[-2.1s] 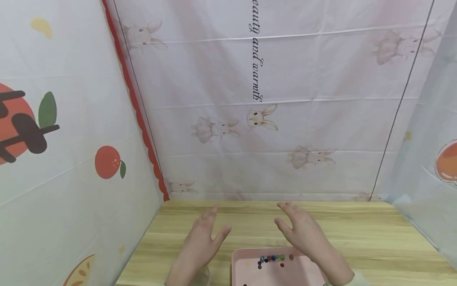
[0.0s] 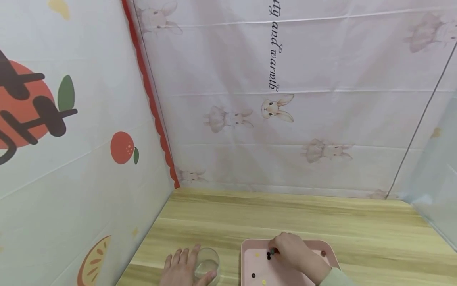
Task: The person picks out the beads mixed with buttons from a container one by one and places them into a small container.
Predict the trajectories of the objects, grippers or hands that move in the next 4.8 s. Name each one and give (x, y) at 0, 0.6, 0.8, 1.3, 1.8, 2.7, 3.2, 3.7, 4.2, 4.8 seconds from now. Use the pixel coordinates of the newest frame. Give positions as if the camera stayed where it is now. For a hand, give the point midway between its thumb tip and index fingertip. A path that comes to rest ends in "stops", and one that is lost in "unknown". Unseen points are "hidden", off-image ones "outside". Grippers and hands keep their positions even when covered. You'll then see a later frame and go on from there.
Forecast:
teal glass bead: (272, 252) (273, 251) (272, 248) (269, 237) (265, 226) (236, 236) (222, 241) (216, 246) (211, 250) (211, 252)
right hand: (271, 254) (270, 254) (271, 251) (266, 237) (262, 228) (232, 238) (220, 243) (212, 248) (208, 251) (207, 255)

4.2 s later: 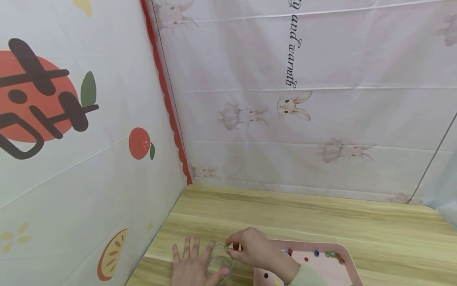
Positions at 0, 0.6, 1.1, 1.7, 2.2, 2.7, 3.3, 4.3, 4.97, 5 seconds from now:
right hand: (223, 249) (222, 253) (223, 253) (223, 255) (242, 238) (255, 235) (270, 236) (286, 249) (287, 255) (287, 255)

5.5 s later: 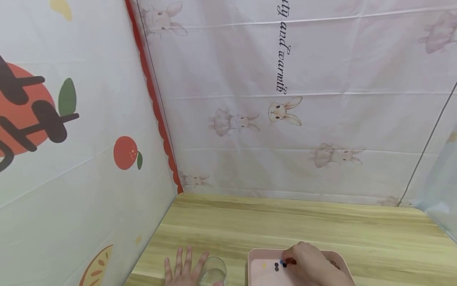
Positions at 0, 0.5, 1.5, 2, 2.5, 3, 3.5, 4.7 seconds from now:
dark red glass bead: hidden hidden hidden hidden (276, 249) (265, 242) (248, 244) (216, 261)

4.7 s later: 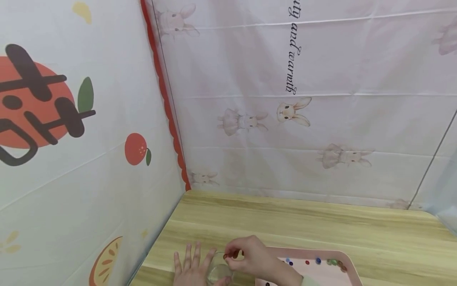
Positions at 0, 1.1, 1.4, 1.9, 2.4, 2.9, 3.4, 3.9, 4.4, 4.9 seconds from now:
right hand: (222, 258) (217, 267) (220, 266) (252, 250) unknown

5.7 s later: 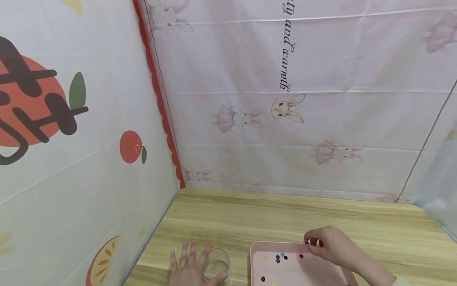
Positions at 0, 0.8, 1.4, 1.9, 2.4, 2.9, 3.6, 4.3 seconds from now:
blue glass bead: (307, 242) (281, 233) (246, 235) (228, 250) (221, 262) (220, 264) hidden hidden
right hand: (301, 244) (275, 237) (243, 239) (224, 254) (217, 264) (215, 268) (235, 253) (292, 242)

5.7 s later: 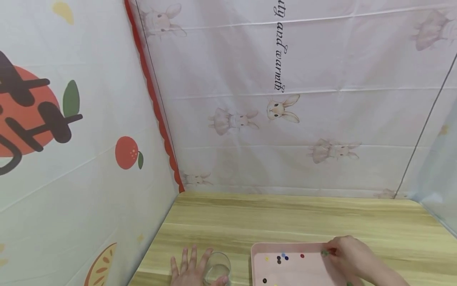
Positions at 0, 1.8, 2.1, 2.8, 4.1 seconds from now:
pale green glass bead: (324, 253) (311, 251) (311, 248) (299, 238) (264, 234)
right hand: (322, 254) (307, 253) (306, 248) (295, 240) (260, 238)

